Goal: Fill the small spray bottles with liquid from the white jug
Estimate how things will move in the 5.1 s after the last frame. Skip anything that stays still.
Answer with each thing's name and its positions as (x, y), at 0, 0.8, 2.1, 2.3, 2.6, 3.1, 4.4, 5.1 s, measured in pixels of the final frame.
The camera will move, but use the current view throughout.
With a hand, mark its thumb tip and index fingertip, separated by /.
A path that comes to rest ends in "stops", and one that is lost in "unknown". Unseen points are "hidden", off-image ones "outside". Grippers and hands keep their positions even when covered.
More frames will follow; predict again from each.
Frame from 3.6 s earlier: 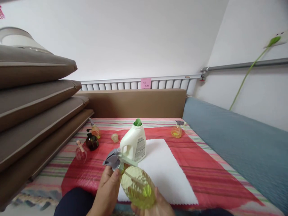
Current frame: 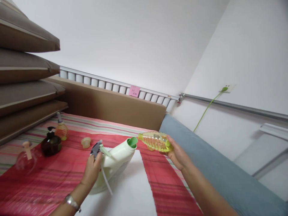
ribbed yellow spray bottle: (156, 142) (155, 139) (156, 136) (155, 136) (153, 134) (147, 130) (142, 159) (119, 190)
grey and green spray head with tube: (98, 150) (99, 149) (98, 149) (98, 149) (97, 150) (94, 149) (82, 148) (58, 155)
white jug with green spout: (114, 164) (114, 164) (113, 164) (113, 164) (112, 164) (111, 163) (108, 160) (108, 160)
left hand: (101, 151)/(99, 162) (102, 151)/(100, 160) (101, 151)/(100, 161) (101, 151)/(99, 162) (101, 151)/(99, 162) (97, 151)/(98, 159) (86, 149)/(93, 149) (70, 156)/(81, 149)
right hand: (166, 135)/(161, 135) (164, 131)/(161, 132) (163, 129)/(161, 128) (162, 128)/(160, 128) (159, 127)/(158, 126) (149, 128)/(151, 117) (154, 154)/(147, 149) (135, 183)/(130, 177)

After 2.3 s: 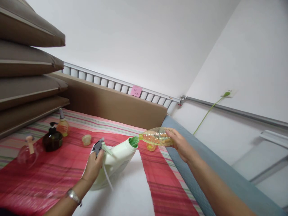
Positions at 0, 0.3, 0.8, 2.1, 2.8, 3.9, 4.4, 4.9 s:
ribbed yellow spray bottle: (158, 137) (156, 135) (150, 130) (143, 159) (120, 189) (107, 202) (109, 204) (105, 202)
grey and green spray head with tube: (100, 147) (99, 147) (96, 146) (84, 145) (62, 151) (80, 165) (82, 167) (77, 166)
white jug with green spout: (114, 162) (113, 162) (111, 161) (109, 158) stops
left hand: (103, 149)/(101, 159) (102, 149)/(100, 160) (99, 149)/(99, 157) (89, 146)/(95, 147) (73, 152)/(84, 146) (88, 165)/(98, 168) (94, 169)/(100, 173) unknown
right hand: (165, 129)/(163, 129) (162, 128)/(161, 127) (153, 129)/(154, 118) (156, 155)/(149, 149) (136, 183)/(130, 176) (125, 193)/(116, 189) (127, 195)/(116, 190) (115, 211)/(119, 188)

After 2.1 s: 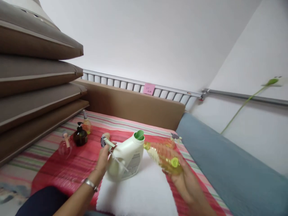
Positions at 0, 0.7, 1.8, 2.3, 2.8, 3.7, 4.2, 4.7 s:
ribbed yellow spray bottle: (164, 158) (142, 184) (133, 194) (135, 196) (130, 193) (127, 190) (133, 180) (150, 179)
grey and green spray head with tube: (106, 142) (92, 146) (107, 158) (109, 161) (105, 159) (100, 156) (106, 149) (125, 149)
left hand: (110, 143)/(115, 144) (100, 147)/(108, 143) (114, 160)/(122, 162) (119, 163)/(125, 167) unknown
right hand: (178, 154)/(168, 148) (158, 180)/(151, 173) (148, 188)/(138, 183) (150, 190)/(138, 184) (141, 203)/(141, 183) (135, 202)/(133, 176) unknown

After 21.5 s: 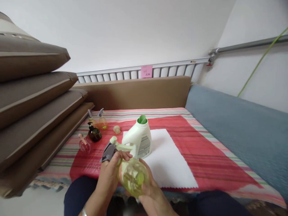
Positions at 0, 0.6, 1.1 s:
left hand: (120, 153)/(124, 161) (121, 157)/(127, 167) (112, 151)/(119, 159)
right hand: (148, 179)/(134, 163) (148, 178)/(131, 172) (149, 183)/(139, 171)

